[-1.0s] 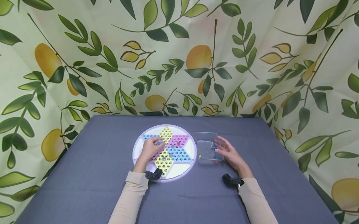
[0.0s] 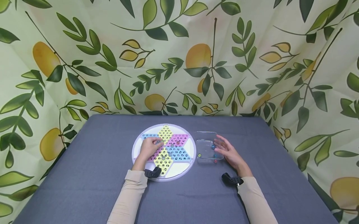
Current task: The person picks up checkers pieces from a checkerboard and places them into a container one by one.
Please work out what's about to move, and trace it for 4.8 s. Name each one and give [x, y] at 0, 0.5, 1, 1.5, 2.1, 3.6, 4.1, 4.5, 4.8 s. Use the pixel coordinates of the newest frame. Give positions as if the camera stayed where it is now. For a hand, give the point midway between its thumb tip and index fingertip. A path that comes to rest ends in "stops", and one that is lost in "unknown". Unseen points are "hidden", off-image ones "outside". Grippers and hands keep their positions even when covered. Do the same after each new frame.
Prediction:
glass marble: [161, 142] [163, 138] [170, 137] [178, 138] [190, 141] [200, 148] [200, 151] hidden hidden
left hand: [164, 142] [165, 139] [171, 138] [180, 139] [192, 143] [203, 151] [202, 153] [200, 150] [195, 148]

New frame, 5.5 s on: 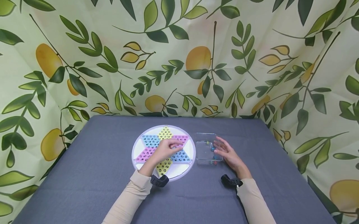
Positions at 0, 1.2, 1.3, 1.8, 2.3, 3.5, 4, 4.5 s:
glass marble: [163, 159] [163, 159] [163, 159] [163, 159] [163, 159] [167, 153] [173, 150] [183, 150]
left hand: [184, 148] [168, 159] [167, 159] [166, 161] [165, 161] [168, 156] [175, 152] [185, 153]

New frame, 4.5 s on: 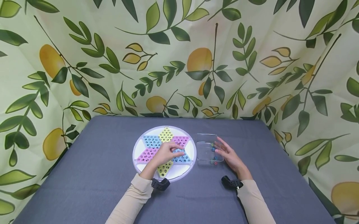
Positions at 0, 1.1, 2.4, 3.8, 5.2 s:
glass marble: [184, 151] [197, 152] [202, 154] hidden hidden
left hand: [186, 153] [200, 154] [205, 157] [192, 152] [174, 155]

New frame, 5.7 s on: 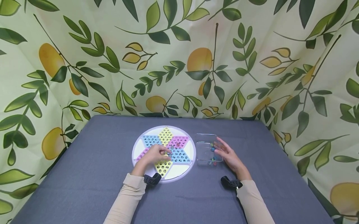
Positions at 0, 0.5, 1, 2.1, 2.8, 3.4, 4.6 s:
glass marble: [170, 156] [170, 155] [171, 154] [182, 150] [192, 147] [198, 149] [201, 151]
left hand: [172, 158] [172, 158] [172, 157] [183, 152] [194, 149] [201, 151] [203, 153]

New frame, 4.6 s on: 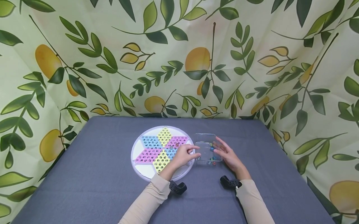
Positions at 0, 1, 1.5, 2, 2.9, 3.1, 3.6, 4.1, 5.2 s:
glass marble: [171, 147] [171, 147] [171, 147] [171, 147] [171, 147] [171, 147] [171, 147] [174, 145] [182, 143]
left hand: [202, 153] [188, 147] [182, 146] [177, 145] [175, 148] [175, 148] [174, 149] [176, 148] [183, 145]

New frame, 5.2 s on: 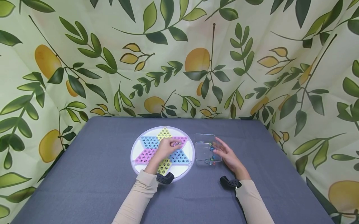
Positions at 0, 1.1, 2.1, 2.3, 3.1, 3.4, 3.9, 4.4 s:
glass marble: [182, 143] [194, 146] [200, 152] [200, 152] hidden hidden hidden hidden
left hand: [183, 145] [196, 148] [202, 154] [202, 154] [198, 151] [194, 149] [187, 146] [181, 145]

